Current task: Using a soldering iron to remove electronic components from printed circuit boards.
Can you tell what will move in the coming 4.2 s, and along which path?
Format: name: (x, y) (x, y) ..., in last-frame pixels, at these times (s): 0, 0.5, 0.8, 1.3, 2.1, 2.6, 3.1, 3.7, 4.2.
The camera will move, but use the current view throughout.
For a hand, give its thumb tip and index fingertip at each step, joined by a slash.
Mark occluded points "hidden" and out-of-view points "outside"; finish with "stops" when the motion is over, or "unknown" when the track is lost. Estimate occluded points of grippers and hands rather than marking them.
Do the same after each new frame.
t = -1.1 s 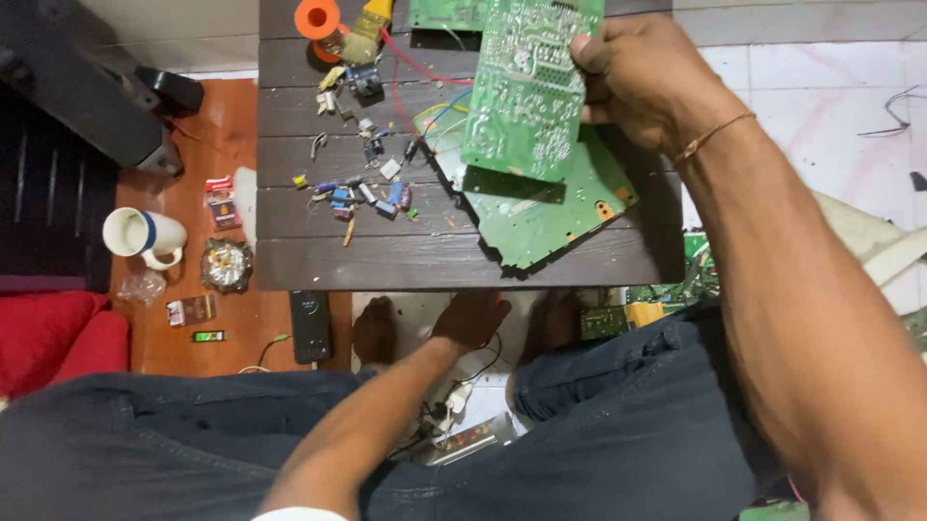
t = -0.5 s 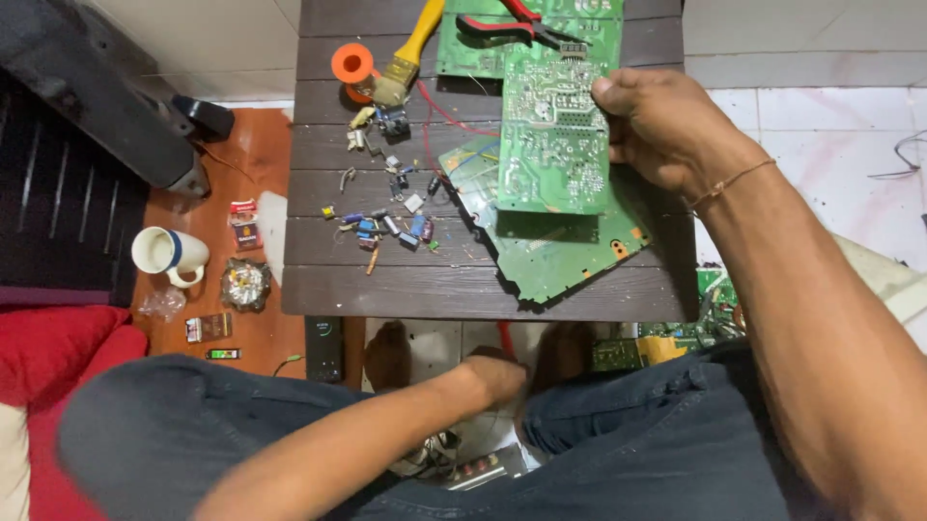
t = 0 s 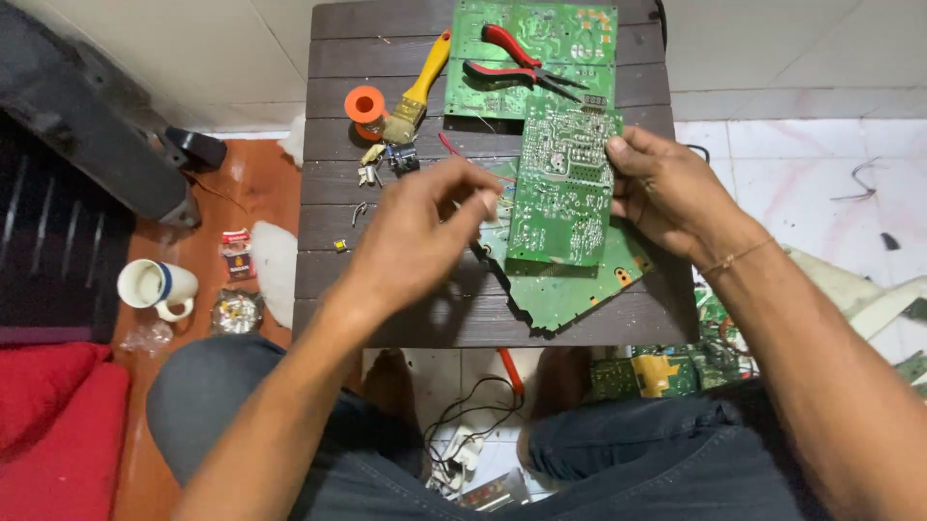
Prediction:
rectangular circuit board with green and orange sides: (563, 184) (536, 170) (523, 171) (536, 177) (523, 170) (459, 165) (453, 167) (465, 185) (471, 192)
left hand: (488, 208)/(496, 204) (489, 207)/(484, 184) (478, 204)/(479, 177) (504, 224)/(500, 183) (489, 219)/(477, 186) (451, 212)/(496, 197) (418, 200)/(480, 186) (434, 201)/(491, 192) (449, 214)/(484, 209)
right hand: (616, 140)/(603, 144) (584, 130)/(569, 122) (570, 132)/(574, 131) (533, 118)/(593, 126) (557, 138)/(571, 104) (551, 144)/(514, 112) (509, 206)/(504, 171) (511, 196)/(508, 166) (521, 188)/(519, 152)

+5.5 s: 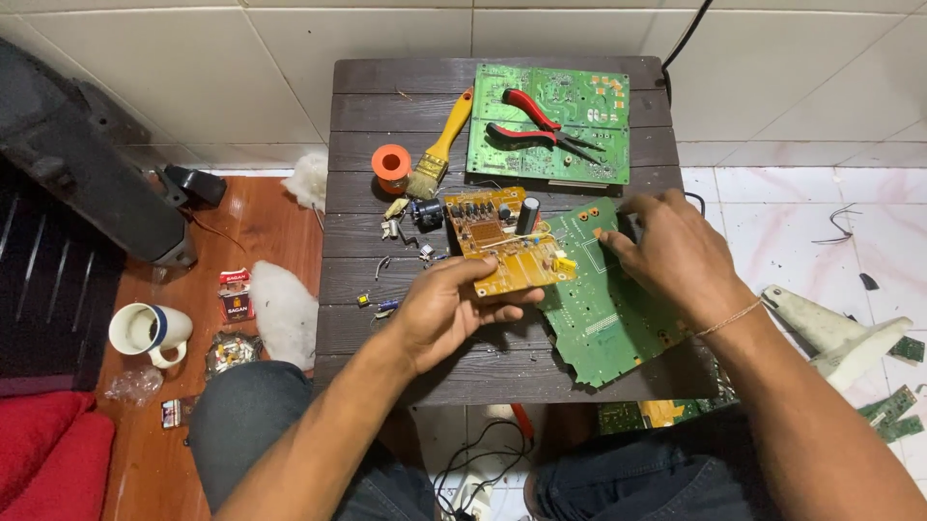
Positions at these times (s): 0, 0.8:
left hand: (487, 261)/(501, 267) (516, 288)/(528, 288)

